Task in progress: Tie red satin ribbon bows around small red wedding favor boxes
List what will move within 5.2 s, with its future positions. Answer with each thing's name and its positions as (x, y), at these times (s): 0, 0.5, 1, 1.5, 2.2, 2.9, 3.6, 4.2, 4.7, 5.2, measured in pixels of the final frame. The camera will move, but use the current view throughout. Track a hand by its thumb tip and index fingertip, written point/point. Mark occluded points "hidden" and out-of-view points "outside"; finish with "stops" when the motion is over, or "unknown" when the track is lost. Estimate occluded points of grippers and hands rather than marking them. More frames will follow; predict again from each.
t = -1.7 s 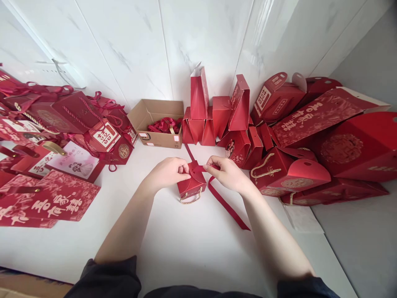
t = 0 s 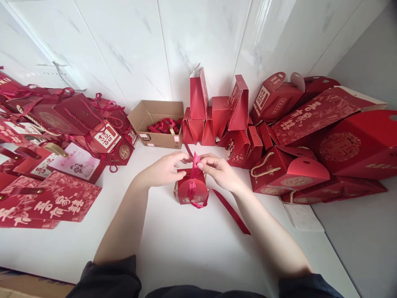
red satin ribbon: (206, 195) (204, 197) (202, 198) (202, 198) (202, 198) (195, 176) (208, 172) (192, 189) (188, 179) (184, 168)
left hand: (188, 172)/(195, 166) (187, 164)/(188, 170) (189, 164)/(189, 170) (190, 161)/(190, 165) (188, 161)/(186, 168) (192, 196)/(196, 179) (200, 188)/(206, 175) (189, 157)/(196, 154) (175, 152)/(186, 145) (176, 134)/(188, 134)
right hand: (198, 165)/(198, 172) (193, 172)/(197, 181) (193, 171)/(195, 179) (194, 170)/(194, 177) (194, 171)/(194, 176) (197, 157)/(197, 161) (240, 152)/(224, 164) (215, 202)/(214, 208) (207, 215)/(201, 215) (230, 176)/(227, 176)

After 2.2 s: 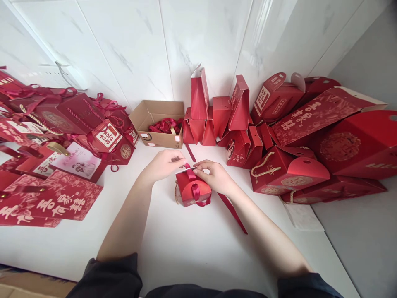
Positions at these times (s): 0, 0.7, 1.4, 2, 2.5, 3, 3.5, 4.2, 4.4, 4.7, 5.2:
small red favor box with rope handle: (193, 187) (194, 187) (196, 187) (195, 188) (192, 187) (194, 193) (210, 212) (200, 213) stops
red satin ribbon: (202, 197) (196, 175) (209, 170) (193, 188) (189, 178) (185, 167) (193, 168) (215, 176) (218, 177) (213, 164) (211, 158)
left hand: (188, 161)/(186, 167) (192, 195)/(197, 179) (201, 187)/(206, 174) (190, 156)/(197, 153) (176, 151)/(187, 144) (178, 133)/(189, 133) (199, 129)/(211, 129) (224, 136)/(237, 147) (228, 146)/(245, 166) (227, 153)/(233, 165) (217, 144)/(221, 167)
right hand: (195, 170)/(195, 176) (198, 156)/(197, 160) (241, 150)/(225, 162) (215, 201)/(215, 207) (208, 214)/(202, 214) (231, 174)/(227, 175) (238, 177)/(223, 156) (222, 143)/(216, 140) (217, 137)/(209, 131) (219, 132)/(211, 120) (231, 129)/(227, 130)

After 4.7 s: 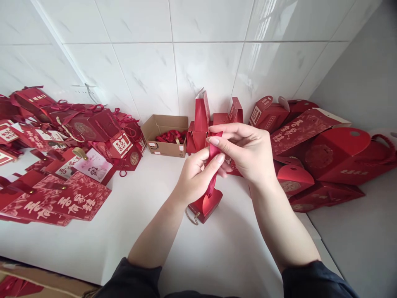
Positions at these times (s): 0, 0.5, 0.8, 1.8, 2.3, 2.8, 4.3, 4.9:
small red favor box with rope handle: (205, 204) (204, 203) (204, 203) (208, 203) (207, 196) (207, 198) (195, 213) (201, 212)
red satin ribbon: (213, 161) (211, 157) (212, 156) (213, 166) (212, 165) (210, 166) (210, 222) (215, 201)
left hand: (223, 154)/(228, 164) (216, 147)/(219, 166) (218, 146)/(222, 166) (215, 203)/(211, 182) (210, 196)/(206, 191) (209, 195)/(208, 193) (200, 208)/(201, 210) (205, 207)/(203, 209)
right hand: (217, 138)/(211, 131) (224, 137)/(222, 138) (225, 136)/(227, 137) (220, 138)/(224, 145) (217, 147)/(220, 153) (211, 145)/(214, 151) (201, 194)/(199, 197) (206, 193)/(207, 191)

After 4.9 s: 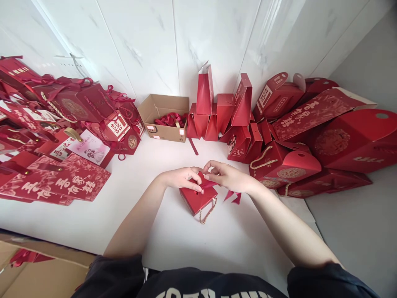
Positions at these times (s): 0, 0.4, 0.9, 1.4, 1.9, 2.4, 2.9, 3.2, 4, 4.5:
small red favor box with rope handle: (199, 195) (199, 195) (199, 191) (201, 181) (201, 182) (204, 186) stops
red satin ribbon: (214, 185) (211, 183) (208, 176) (200, 161) (201, 166) (198, 166) (199, 168) (202, 169) (199, 168) (199, 171)
left hand: (203, 191)/(202, 193) (203, 191)/(205, 193) (205, 183)/(206, 185) (201, 170)/(203, 170) (201, 171)/(203, 174) (200, 171)/(199, 180) (201, 173)/(202, 180) (200, 170)/(202, 172) (204, 175)/(205, 176) (205, 175)/(207, 177)
right hand: (206, 177)/(206, 176) (204, 183)/(215, 191) (207, 169)/(219, 178) (211, 164)/(210, 165) (201, 171)/(202, 170) (204, 167)/(201, 169) (204, 169)/(202, 172) (205, 169)/(204, 171) (201, 171)/(200, 170) (209, 171)/(199, 170)

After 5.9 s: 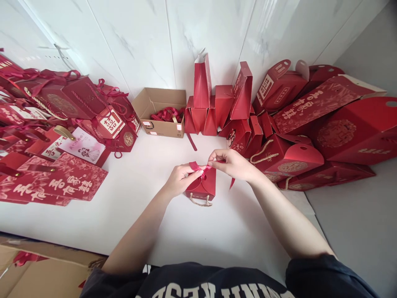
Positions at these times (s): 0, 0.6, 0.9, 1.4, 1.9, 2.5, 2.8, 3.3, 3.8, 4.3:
red satin ribbon: (200, 169) (199, 171) (198, 170) (200, 175) (200, 175) (205, 181) stops
left hand: (203, 171)/(207, 169) (204, 170)/(210, 170) (203, 171)/(208, 170) (201, 183)/(208, 179) (203, 183)/(209, 181) (200, 180)/(206, 180) (198, 178)/(202, 182) stops
right hand: (209, 164)/(211, 166) (206, 182)/(208, 184) (212, 187)/(206, 188) (210, 188)/(208, 188) (209, 190)/(205, 186) (212, 177)/(207, 176) (208, 177)/(203, 179) (212, 177)/(205, 174) (212, 178)/(208, 177) (210, 172)/(211, 176)

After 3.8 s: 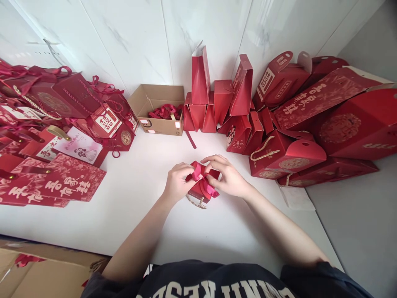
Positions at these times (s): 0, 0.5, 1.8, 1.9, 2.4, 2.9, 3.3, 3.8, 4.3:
red satin ribbon: (203, 177) (203, 179) (204, 175) (204, 175) (200, 174) (198, 176) (198, 175) (186, 182) (198, 185)
left hand: (200, 175)/(198, 179) (200, 176)/(199, 180) (201, 177)/(196, 183) (200, 177)/(197, 183) (199, 179)/(200, 183) (190, 181)/(189, 185) (183, 177)/(178, 184) (173, 165)/(176, 177) (196, 190)/(178, 199)
right hand: (212, 176)/(208, 175) (210, 170)/(211, 174) (212, 164)/(211, 171) (208, 169)/(210, 175) unknown

